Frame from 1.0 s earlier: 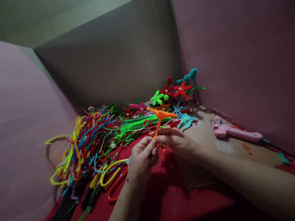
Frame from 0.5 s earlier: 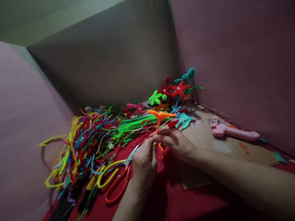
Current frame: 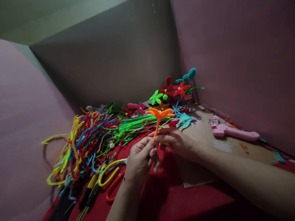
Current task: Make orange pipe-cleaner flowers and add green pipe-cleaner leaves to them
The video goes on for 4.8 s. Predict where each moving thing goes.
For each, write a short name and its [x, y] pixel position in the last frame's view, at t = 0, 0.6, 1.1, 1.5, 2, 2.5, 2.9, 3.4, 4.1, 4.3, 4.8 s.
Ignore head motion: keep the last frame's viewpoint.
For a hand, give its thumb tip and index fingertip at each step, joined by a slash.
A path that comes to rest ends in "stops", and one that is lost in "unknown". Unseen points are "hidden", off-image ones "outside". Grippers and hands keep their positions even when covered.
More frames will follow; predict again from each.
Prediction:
orange pipe-cleaner flower: [159, 118] [160, 117] [162, 116] [158, 116] [162, 114] [160, 116] [160, 115] [163, 116] [162, 112] [165, 110] [168, 113]
left hand: [155, 140]/[158, 142] [156, 141]/[158, 144] [156, 141]/[160, 144] [156, 140]/[158, 145] [158, 141]/[161, 145] [155, 142]/[158, 145] [156, 140]/[159, 144] [157, 144]/[160, 144] [146, 152]/[150, 152] [147, 171]/[150, 170] [157, 139]/[159, 136]
right hand: [156, 140]/[149, 138] [155, 139]/[154, 139] [157, 139]/[156, 138] [156, 139]/[154, 138] [158, 136]/[157, 135] [155, 140]/[153, 141] [157, 139]/[150, 136] [156, 138]/[157, 139] [158, 135]/[156, 136] [159, 133]/[156, 133] [158, 132]/[158, 132]

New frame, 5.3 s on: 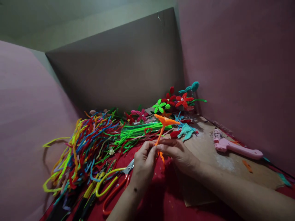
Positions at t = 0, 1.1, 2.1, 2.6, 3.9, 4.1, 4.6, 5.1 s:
orange pipe-cleaner flower: [165, 124] [164, 126] [164, 126] [170, 127] [169, 127] [170, 126] [167, 123] [184, 116]
left hand: [157, 147]/[158, 150] [158, 150]/[159, 155] [157, 150]/[158, 154] [158, 151]/[159, 153] [160, 153]/[166, 159] [164, 154]/[161, 156] [159, 155]/[163, 160] [150, 144]/[153, 147]
right hand: [158, 148]/[154, 147] [158, 150]/[154, 151] [158, 149]/[154, 147] [159, 147]/[159, 150] [158, 150]/[157, 152] [159, 147]/[158, 152] [158, 150]/[153, 146] [181, 139]/[180, 142]

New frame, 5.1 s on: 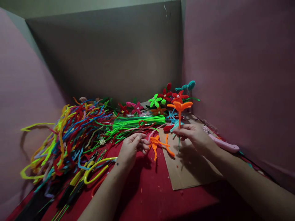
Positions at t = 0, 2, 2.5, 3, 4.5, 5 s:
orange pipe-cleaner flower: [180, 110] [173, 126] stops
left hand: [144, 134]/[147, 137] [137, 134]/[137, 135] [134, 135]/[135, 137] [134, 135]/[134, 136] [133, 132]/[135, 133] [83, 133]/[88, 131]

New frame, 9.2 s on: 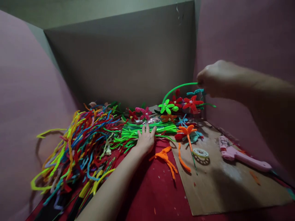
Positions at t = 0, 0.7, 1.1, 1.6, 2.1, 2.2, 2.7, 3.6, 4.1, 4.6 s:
green pipe cleaner: [177, 87] [152, 125] [161, 144] [154, 150] [146, 151] [146, 152] [145, 131] [158, 143] [145, 125] [147, 126]
left hand: [152, 136]/[155, 127] [157, 138]/[164, 125] [155, 142]/[155, 140] [148, 138]/[142, 138] [138, 137]/[134, 135] [138, 137]/[134, 135] [115, 131]/[108, 131] [152, 131]/[156, 135] [146, 133]/[142, 125] [148, 134]/[144, 125]
right hand: [203, 89]/[204, 90] [174, 148]/[173, 150] [171, 151]/[176, 159] [173, 166]/[179, 170] [175, 170]/[178, 174] [174, 170]/[178, 174] [174, 146]/[179, 152] [164, 158]/[168, 166] [166, 124]/[167, 123] [164, 126]/[165, 123]

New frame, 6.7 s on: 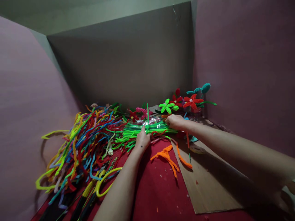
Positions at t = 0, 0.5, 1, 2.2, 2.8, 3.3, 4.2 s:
green pipe cleaner: [148, 125] [149, 126] [127, 126] [161, 132] [158, 147] [159, 150] [167, 165]
green pipe cleaner: [157, 125] [165, 123] hidden [172, 129] [173, 137] [168, 142] [180, 137]
left hand: [150, 134]/[145, 126] [150, 135]/[145, 126] [134, 122]/[136, 119] [167, 137]/[166, 141] [165, 133]/[168, 143] [162, 135]/[168, 133] [181, 158]/[177, 166]
right hand: [171, 127]/[168, 127] [183, 110]/[183, 111] unknown

